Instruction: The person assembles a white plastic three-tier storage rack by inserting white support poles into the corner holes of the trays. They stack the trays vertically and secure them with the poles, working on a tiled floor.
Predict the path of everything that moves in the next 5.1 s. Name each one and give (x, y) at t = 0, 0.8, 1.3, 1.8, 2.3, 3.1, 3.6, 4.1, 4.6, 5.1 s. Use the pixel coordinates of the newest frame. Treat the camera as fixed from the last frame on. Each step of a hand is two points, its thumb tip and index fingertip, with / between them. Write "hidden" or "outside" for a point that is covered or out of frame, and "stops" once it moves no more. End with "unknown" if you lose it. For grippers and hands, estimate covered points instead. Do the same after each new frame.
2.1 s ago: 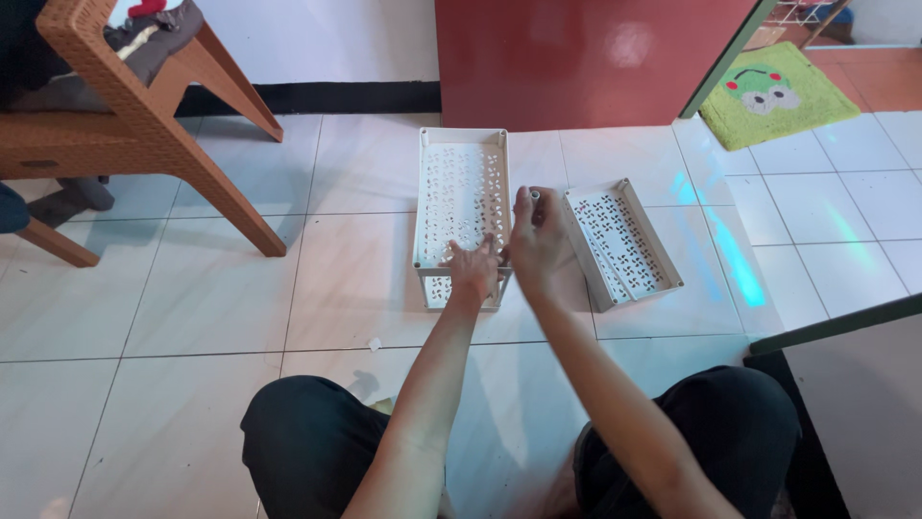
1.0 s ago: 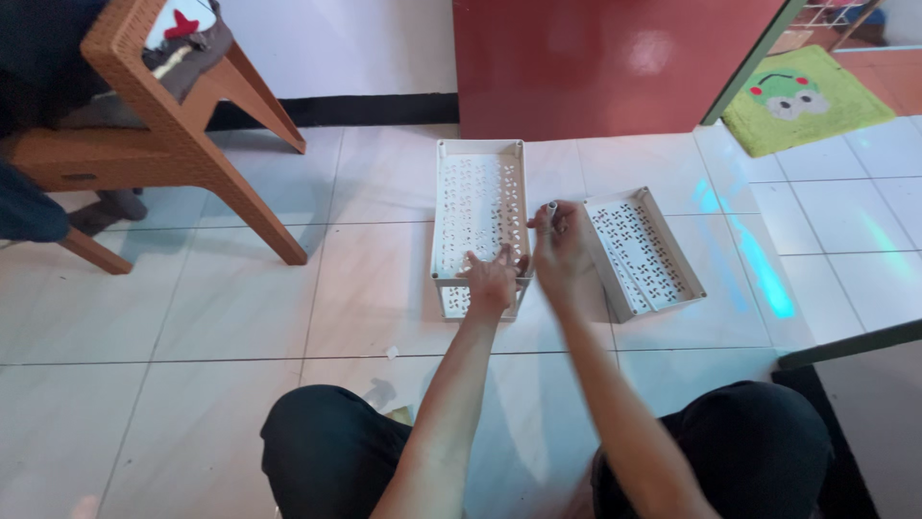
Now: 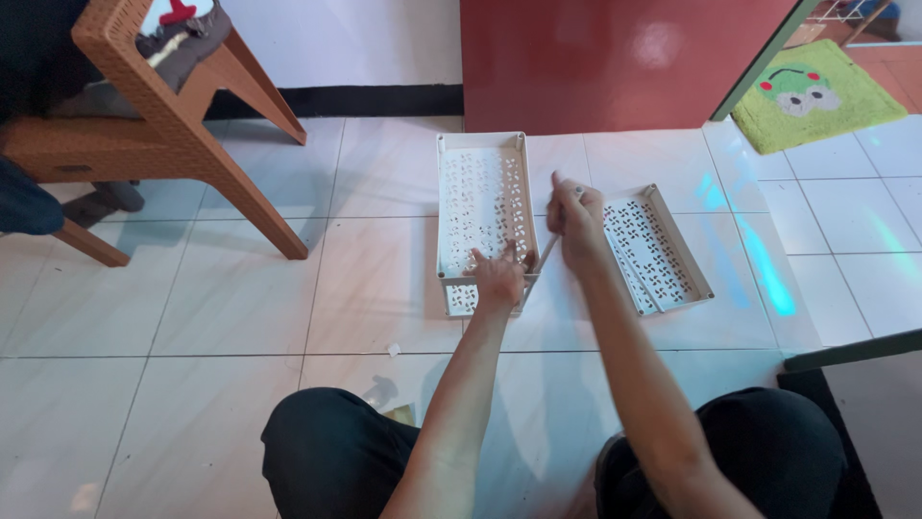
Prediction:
white support pole: (556, 235) (607, 199) (588, 205) (575, 225) (571, 222) (575, 217) (680, 267) (655, 264) (650, 259) (646, 258)
left hand: (525, 277)/(520, 271) (536, 293)/(528, 262) (444, 163)/(485, 177) (468, 190)/(472, 186) (466, 200)/(465, 183) (465, 197)/(464, 173) (456, 185)/(461, 163) (454, 183)/(459, 172) (455, 190)/(460, 184) (452, 194)/(458, 188)
right hand: (557, 178)/(562, 216) (724, 85)/(668, 131) (656, 161)/(645, 181) (626, 186)/(618, 189) (641, 178)/(629, 177) (641, 191)/(632, 183) (686, 279)/(684, 283) (672, 297)/(674, 298) (664, 294)/(671, 291) (658, 298)/(663, 295)

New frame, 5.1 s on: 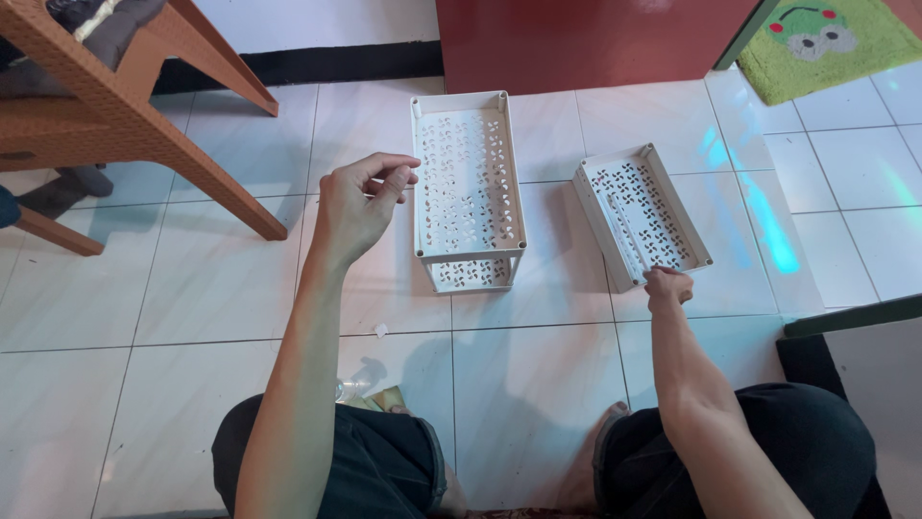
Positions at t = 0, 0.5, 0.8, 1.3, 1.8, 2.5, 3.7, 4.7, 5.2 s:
white support pole: (630, 234) (652, 249) stops
white perforated tray: (467, 177) (467, 177) (467, 177) (488, 178) (524, 234) (506, 197) (506, 224) (502, 228) (499, 177)
white tray with four poles: (471, 271) (471, 271) (471, 271) (488, 297) (513, 379) (518, 325) (522, 346) (520, 357) (509, 322)
left hand: (408, 171)/(416, 163) (407, 177)/(415, 167) (418, 203)/(421, 194) (458, 263)/(442, 254) (472, 221)/(490, 237) (451, 189)/(472, 204) (453, 207)/(469, 223) (463, 221)/(461, 233) (459, 198)/(490, 203)
right hand: (649, 270)/(654, 267) (631, 253)/(646, 245) (468, 268)/(467, 249) (498, 237)/(494, 226) (571, 199)/(588, 182) (558, 180)/(550, 197) (552, 196)/(551, 213) (469, 228)/(451, 192) (497, 204)/(506, 174)

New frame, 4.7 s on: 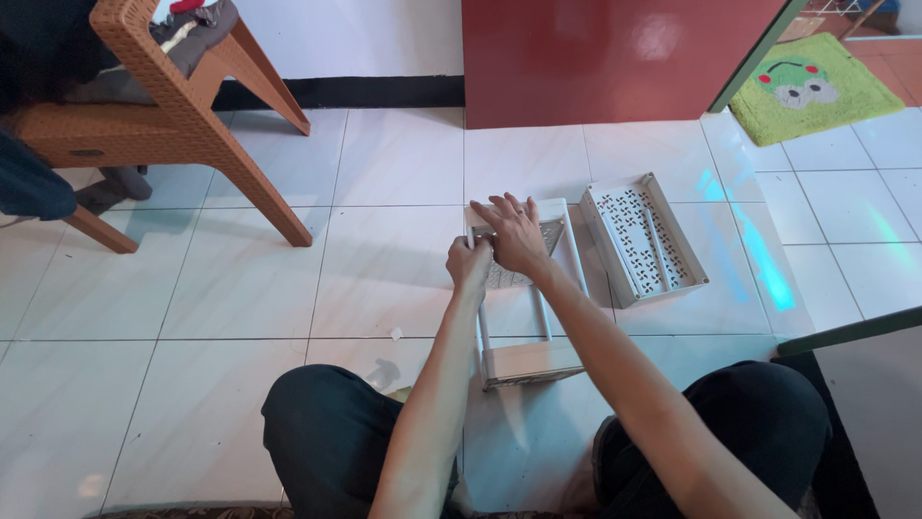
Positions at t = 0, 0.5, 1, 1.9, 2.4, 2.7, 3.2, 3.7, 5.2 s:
white perforated tray: (516, 242) (518, 193) (499, 184) (499, 213) (470, 212) (504, 216) (525, 233) (517, 239) (513, 239)
white tray with four poles: (530, 360) (524, 323) (527, 305) (491, 328) (504, 332) (504, 359) (525, 346) (522, 355) (518, 377)
left hand: (483, 231)/(480, 243) (486, 208)/(512, 213) (498, 216)/(504, 214) (432, 215)/(444, 237) (520, 242)/(528, 234) (463, 223)/(458, 204) (482, 259)/(476, 211) (493, 218)/(474, 195) (481, 238)/(488, 249)
right hand: (489, 238)/(475, 204) (520, 213)/(529, 187) (551, 208)/(563, 183) (572, 253)/(588, 237) (529, 215)/(513, 235) (552, 214)/(541, 228) (576, 214)/(563, 230) (562, 218)/(551, 235) (530, 243)/(537, 209)

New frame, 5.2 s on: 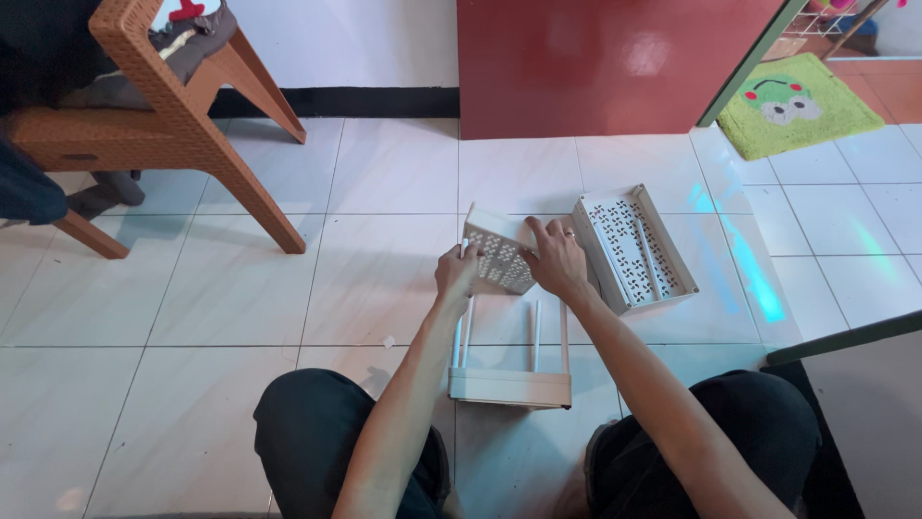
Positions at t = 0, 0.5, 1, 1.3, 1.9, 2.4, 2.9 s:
white perforated tray: (504, 249) (519, 196) (594, 125) (567, 129) (505, 153) (528, 172) (531, 171)
white tray with four poles: (509, 386) (509, 387) (478, 281) (463, 280) (474, 282) stops
left hand: (473, 248)/(480, 260) (472, 244)/(475, 238) (487, 251)/(473, 277) (443, 277)/(450, 295) (384, 166)/(406, 175) (425, 188)/(414, 183) (416, 196)/(409, 167)
right hand: (521, 253)/(528, 220) (549, 220)/(574, 213) (599, 181)/(624, 180) (612, 183)/(622, 174) (631, 144)/(609, 141) (643, 174)/(627, 191) (637, 189)/(629, 169)

